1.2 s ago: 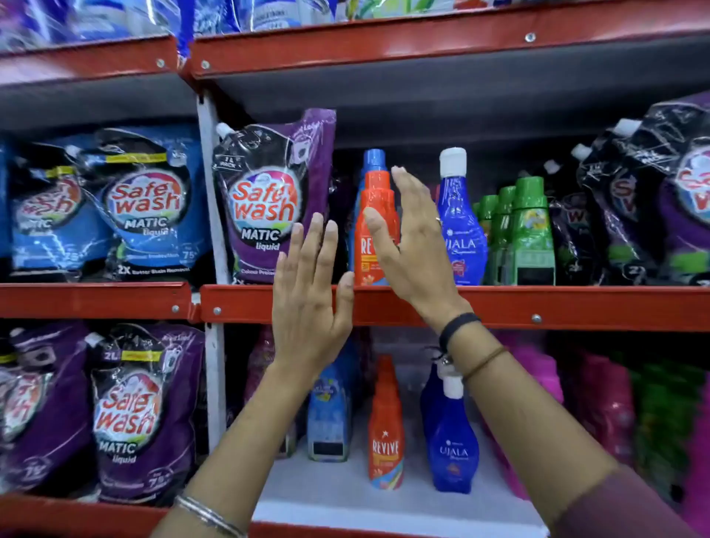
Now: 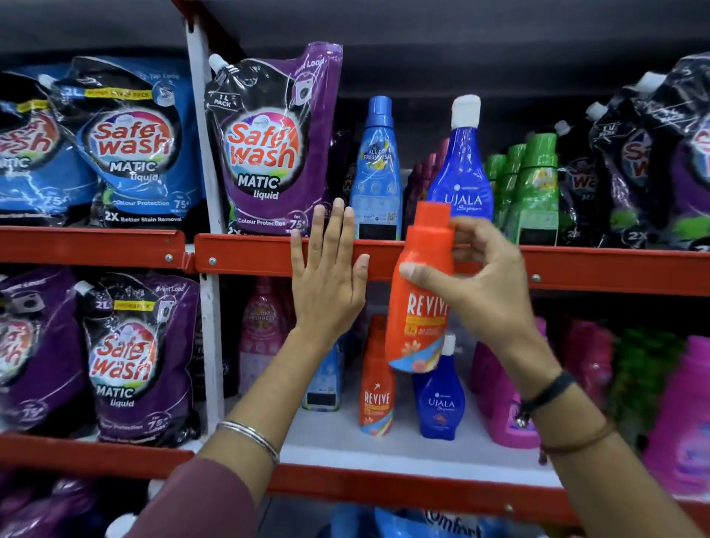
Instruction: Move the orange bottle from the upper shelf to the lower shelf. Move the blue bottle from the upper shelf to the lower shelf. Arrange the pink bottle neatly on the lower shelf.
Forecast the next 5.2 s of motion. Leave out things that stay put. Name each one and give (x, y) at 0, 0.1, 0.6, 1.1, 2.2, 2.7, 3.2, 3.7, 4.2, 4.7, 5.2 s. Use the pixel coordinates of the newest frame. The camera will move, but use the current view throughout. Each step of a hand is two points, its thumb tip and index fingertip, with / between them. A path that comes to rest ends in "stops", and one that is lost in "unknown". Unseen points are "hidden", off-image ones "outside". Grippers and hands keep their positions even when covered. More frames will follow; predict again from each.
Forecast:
orange Revive bottle: (422, 288) (412, 330) (379, 407) (373, 410) (380, 420) stops
blue Ujala bottle: (461, 177) (461, 177) (461, 177) (461, 177) (467, 180) (536, 174) (485, 358) (449, 414) stops
pink Vanish bottle: (685, 419) (685, 419) (685, 419) (685, 419) (685, 419) (685, 419) (685, 419) (685, 419) (685, 419) (685, 419) outside
left hand: (360, 251)/(344, 209) (363, 254)/(347, 211) (363, 251)/(351, 212) (362, 252)/(351, 213) (426, 252)/(405, 208) (426, 252)/(405, 208) (425, 252)/(405, 209) (425, 250)/(406, 208) (432, 251)/(407, 208) (477, 248)/(454, 202) (477, 248)/(452, 202)
right hand: (400, 266)/(434, 226) (391, 312)/(420, 269) (363, 398)/(391, 365) (355, 403)/(384, 367) (460, 189)/(474, 175) (531, 179)/(549, 159) (485, 374)/(490, 340) (447, 425)/(455, 397) (451, 423)/(459, 396) (658, 396)/(708, 387) (653, 421)/(709, 426)

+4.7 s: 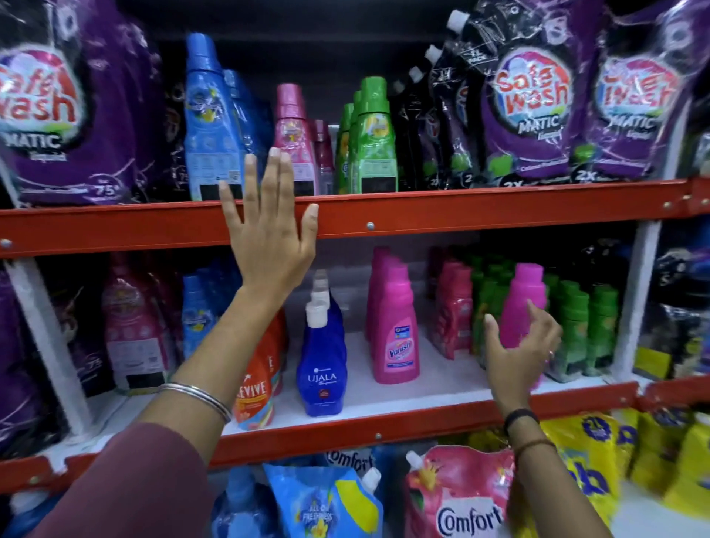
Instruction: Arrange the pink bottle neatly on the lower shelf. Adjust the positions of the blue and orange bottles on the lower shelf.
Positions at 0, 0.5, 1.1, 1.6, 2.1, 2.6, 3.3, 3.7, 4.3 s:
pink Vanish bottle: (522, 316) (519, 328) (421, 330) (402, 340) (408, 343) (412, 343) (406, 341) stops
left hand: (311, 201)/(281, 154) (311, 201)/(279, 154) (311, 202)/(280, 158) (310, 202)/(280, 158) (386, 340)/(378, 303) (389, 360)/(391, 337) (380, 363)/(383, 340) (301, 365)/(304, 339) (296, 366)/(312, 345)
right hand: (489, 318)/(525, 304) (494, 339)/(534, 336) (394, 342)/(444, 330) (377, 351)/(431, 338) (442, 338)/(433, 347) (458, 345)/(425, 340) (461, 357)/(436, 342) (368, 364)/(346, 350) (370, 360)/(345, 359)

